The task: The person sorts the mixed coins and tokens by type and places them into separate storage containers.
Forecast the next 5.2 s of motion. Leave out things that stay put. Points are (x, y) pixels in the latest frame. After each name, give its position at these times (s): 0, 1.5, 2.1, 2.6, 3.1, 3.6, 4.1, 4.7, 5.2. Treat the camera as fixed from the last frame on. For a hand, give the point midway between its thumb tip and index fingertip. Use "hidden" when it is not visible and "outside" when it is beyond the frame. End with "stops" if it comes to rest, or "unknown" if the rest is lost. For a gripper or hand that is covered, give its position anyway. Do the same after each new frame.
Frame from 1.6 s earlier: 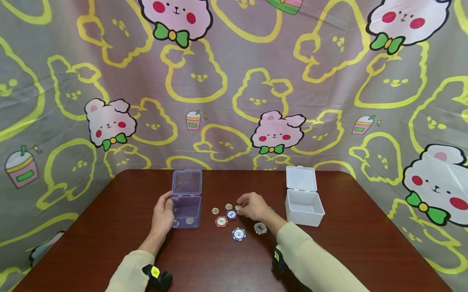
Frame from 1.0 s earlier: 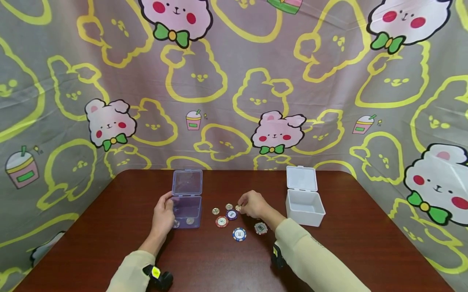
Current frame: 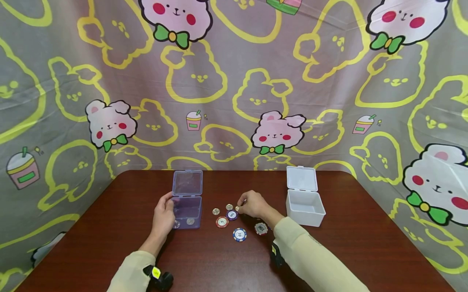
gold coin: (238, 208) (240, 210) (240, 212) (231, 216) (221, 216) (212, 215) (204, 212) (196, 207) (192, 214)
right hand: (239, 210) (240, 211) (240, 212) (232, 216) (223, 217) (213, 216) (206, 211) (199, 208) (197, 206)

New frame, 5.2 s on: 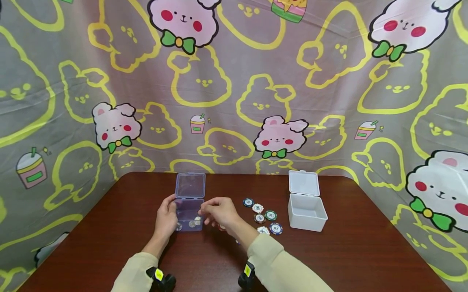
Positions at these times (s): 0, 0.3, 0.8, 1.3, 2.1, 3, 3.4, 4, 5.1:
right hand: (200, 209) (207, 209) (221, 209) (227, 209) (229, 210) (230, 213) (230, 212) (231, 211) (226, 217)

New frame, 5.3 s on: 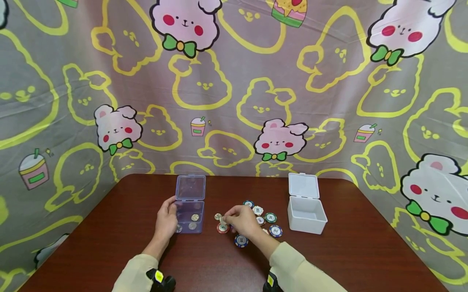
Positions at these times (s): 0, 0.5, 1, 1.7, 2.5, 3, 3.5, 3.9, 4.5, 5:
silver coin: (224, 220) (214, 221) (204, 217) (196, 212) (190, 221) stops
right hand: (223, 220) (215, 220) (206, 217) (198, 211) (207, 212) (215, 212) (216, 212) (217, 214) stops

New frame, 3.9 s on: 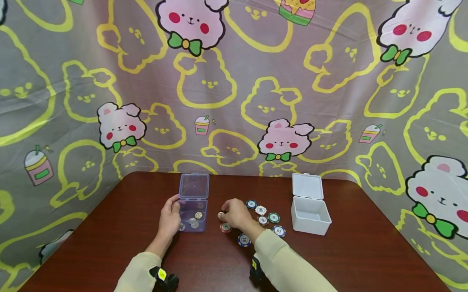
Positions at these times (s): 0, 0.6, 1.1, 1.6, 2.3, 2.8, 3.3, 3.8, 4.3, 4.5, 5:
silver coin: (221, 215) (221, 215) (221, 215) (221, 215) (221, 215) (222, 216) (221, 218) (218, 220) (214, 217) (211, 215) (205, 211)
right hand: (221, 214) (220, 216) (220, 217) (221, 216) (222, 215) (222, 216) (222, 217) (220, 219) (216, 217) (213, 215) (207, 212)

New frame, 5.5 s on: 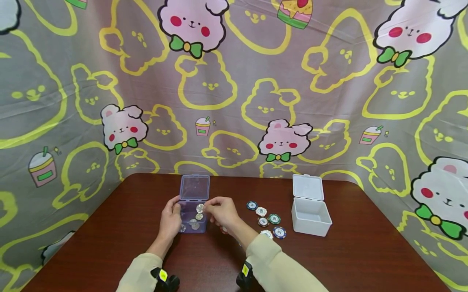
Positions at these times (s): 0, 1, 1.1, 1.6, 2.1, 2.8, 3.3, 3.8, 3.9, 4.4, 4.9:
silver coin: (200, 208) (201, 224) stops
left hand: (178, 201) (177, 201) (177, 201) (177, 202) (174, 197) (210, 199) (234, 214) (230, 218) (230, 218) (230, 220) (229, 224)
right hand: (202, 209) (207, 212) (210, 214) (236, 223) (270, 225) (315, 217) (336, 204) (327, 196) (325, 196) (317, 200) (316, 200)

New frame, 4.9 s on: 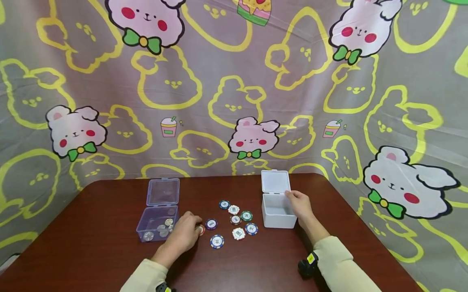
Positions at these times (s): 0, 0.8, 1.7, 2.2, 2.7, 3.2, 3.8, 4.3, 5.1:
red and white poker chip: (200, 230) (200, 230) (202, 231) (213, 227) (228, 226) (241, 220) (257, 212) (268, 207) hidden
left hand: (200, 226) (200, 231) (202, 229) (212, 224) (228, 223) (240, 218) (256, 210) (267, 204) (266, 211)

